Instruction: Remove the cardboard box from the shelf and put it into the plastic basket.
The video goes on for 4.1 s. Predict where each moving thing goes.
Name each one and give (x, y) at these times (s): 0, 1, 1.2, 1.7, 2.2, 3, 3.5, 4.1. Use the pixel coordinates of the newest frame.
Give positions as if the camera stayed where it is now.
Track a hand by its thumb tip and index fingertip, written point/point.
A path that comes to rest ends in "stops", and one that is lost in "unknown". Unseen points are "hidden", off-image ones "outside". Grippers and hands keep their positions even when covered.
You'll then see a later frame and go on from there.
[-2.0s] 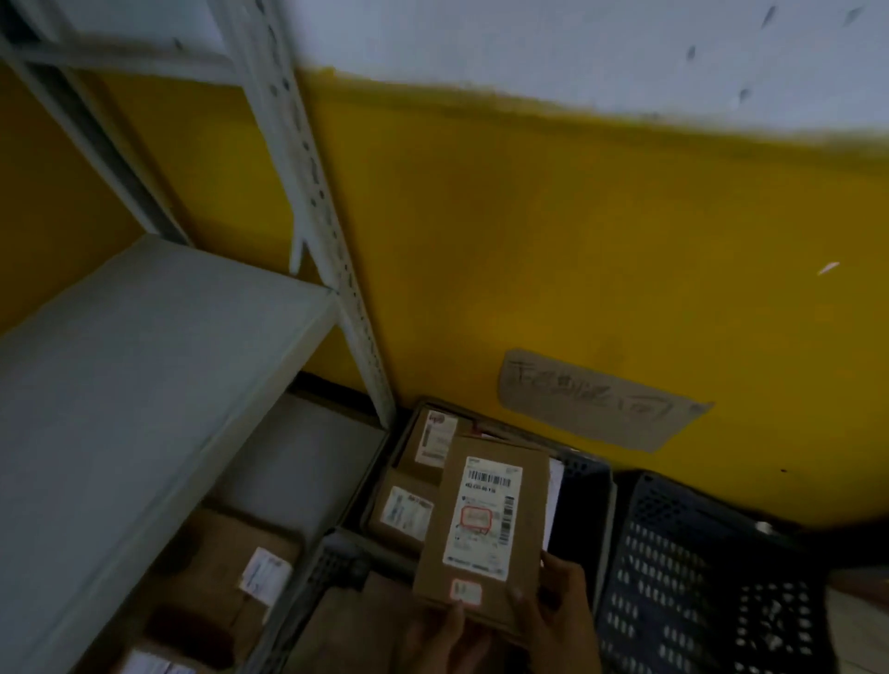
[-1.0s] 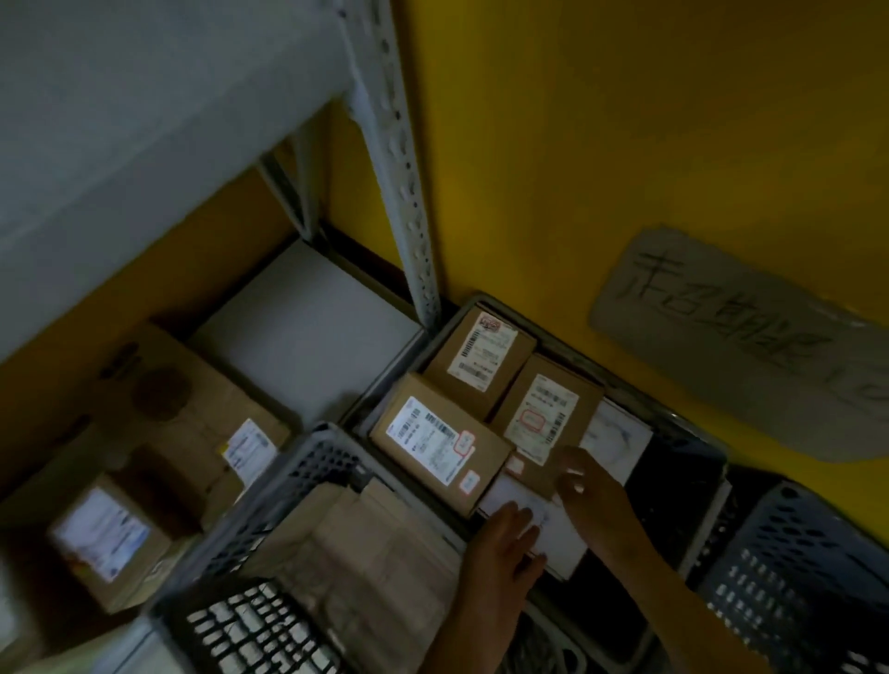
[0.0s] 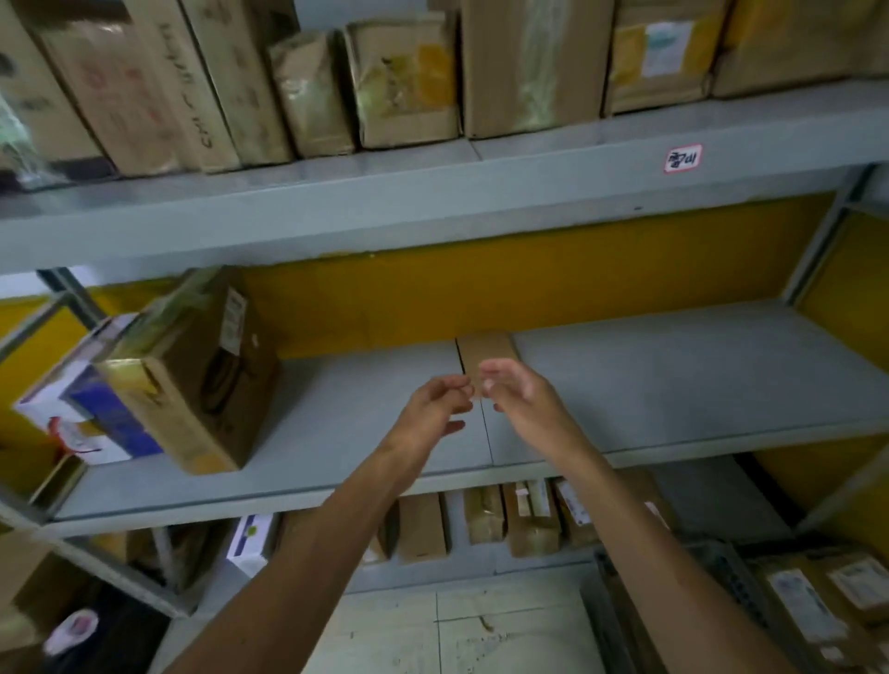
flat cardboard box with two corner stickers: (488, 354) (414, 369) (339, 369) (213, 389) (218, 402) (862, 648) outside outside
left hand: (472, 386)/(474, 381) (365, 399)/(369, 395) (308, 393)/(314, 396) (168, 451)/(171, 410) (164, 455)/(176, 417) (747, 621)/(758, 581) outside outside
right hand: (485, 381)/(474, 367) (404, 377)/(418, 374) (327, 379)/(348, 382) (228, 414)/(263, 396) (258, 426)/(276, 400) outside outside outside

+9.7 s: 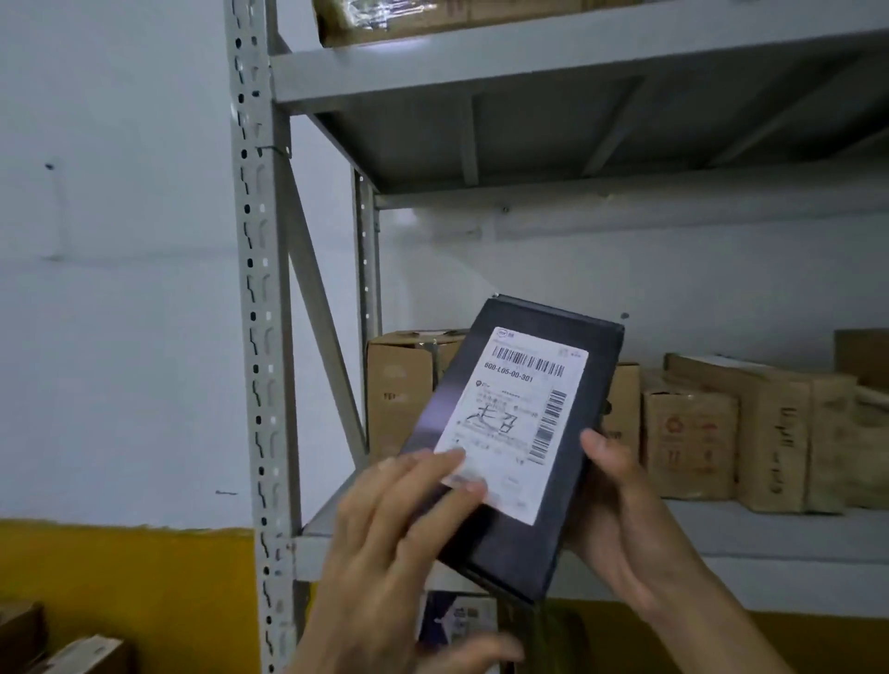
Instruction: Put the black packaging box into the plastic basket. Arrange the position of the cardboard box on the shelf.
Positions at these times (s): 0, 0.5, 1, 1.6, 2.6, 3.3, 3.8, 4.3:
black packaging box: (511, 438) (621, 464) hidden hidden hidden hidden hidden hidden
left hand: (519, 598)/(483, 470) (569, 555)/(542, 455) unknown
right hand: (584, 442)/(524, 399) (716, 479)/(636, 427) unknown

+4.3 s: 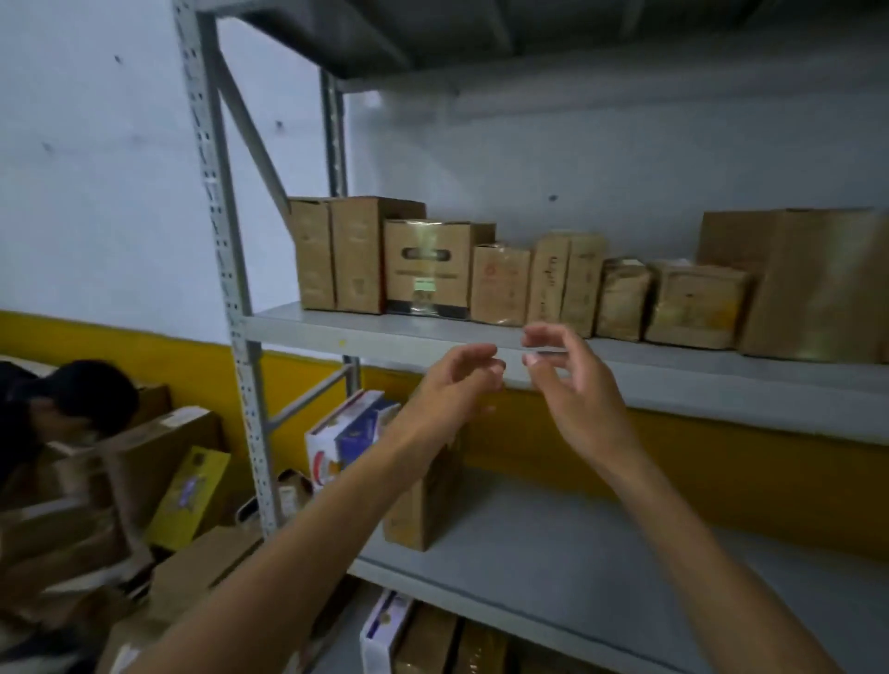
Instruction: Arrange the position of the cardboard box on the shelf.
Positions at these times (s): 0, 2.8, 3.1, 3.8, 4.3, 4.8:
large cardboard box with red side: (347, 253) (285, 212) (295, 254) (304, 261) stops
cardboard box with handle slot and green sticker: (433, 267) (433, 267) (433, 267) (445, 282) (427, 264) (423, 230)
left hand: (533, 377)/(535, 354) (284, 271)/(295, 236) (323, 264)/(326, 204) (386, 209)/(381, 199) (343, 178)/(336, 157) (361, 229)/(348, 140)

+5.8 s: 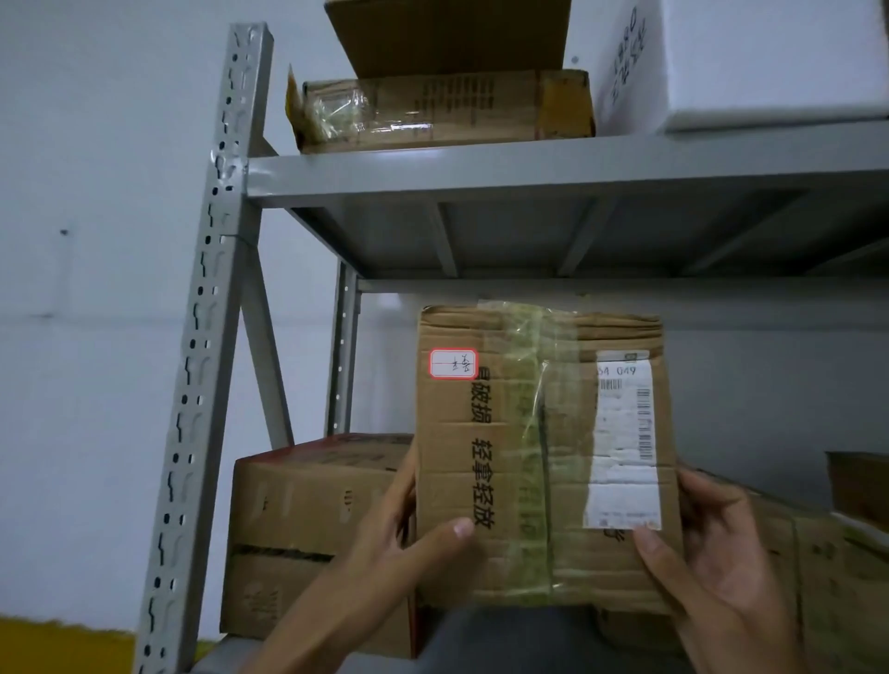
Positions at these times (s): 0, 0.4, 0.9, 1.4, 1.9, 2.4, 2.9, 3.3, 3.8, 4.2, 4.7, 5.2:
cardboard box with handle slot and green sticker: (545, 459) (539, 454) (529, 475) (530, 497) (522, 536) (488, 531) stops
small cardboard box with red dots: (657, 583) (657, 583) (657, 583) (657, 583) (668, 566) (743, 569) (853, 528) (842, 566) (876, 523) (712, 510) (640, 576) (627, 568)
narrow SilkGarden cardboard box: (792, 563) (792, 563) (792, 563) (792, 563) (792, 563) (792, 563) (792, 563) (792, 563) (792, 563) (792, 563) (785, 581) outside
left hand: (474, 529)/(449, 428) (506, 499)/(414, 370) (510, 504)/(452, 404) (478, 500)/(466, 468) (541, 542)/(515, 465) (678, 635)/(652, 571) outside/(693, 491) outside/(697, 528) outside (726, 505)/(694, 455) (647, 559)/(625, 495) outside/(738, 504)
right hand: (626, 555)/(665, 484) (654, 479)/(631, 407) (580, 454)/(588, 383) (587, 435)/(546, 408) (608, 579)/(628, 502) outside/(821, 586) outside outside (819, 574)/(752, 545) (780, 606)/(750, 550) (732, 554)/(792, 513) outside

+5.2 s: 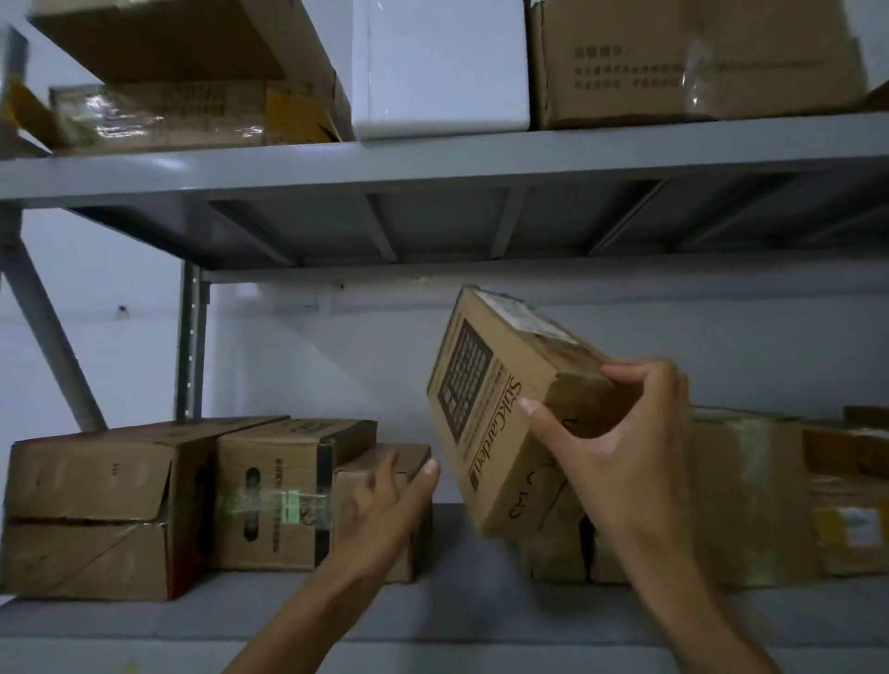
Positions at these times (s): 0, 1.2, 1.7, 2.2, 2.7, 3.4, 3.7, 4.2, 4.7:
narrow SilkGarden cardboard box: (521, 410) (515, 401) (473, 447) (463, 518) (483, 490) (510, 508) stops
crumpled taped cardboard box: (556, 549) hidden hidden (538, 515) (547, 515) (589, 568) (605, 485) (620, 481) (651, 484)
left hand: (450, 458)/(412, 447) (447, 575)/(483, 489) (475, 506)/(461, 442) (455, 506)/(446, 419) (512, 539)/(509, 476) (627, 561)/(600, 535) (681, 554)/(638, 497) (647, 489)/(668, 488) (786, 631)/(618, 407)
right hand: (523, 411)/(608, 368) (567, 584)/(591, 462) (513, 544)/(528, 439) (537, 528)/(518, 459) (539, 516)/(559, 480) (661, 638)/(630, 492) (645, 619)/(664, 454) (679, 568)/(684, 450) (750, 483)/(678, 476)

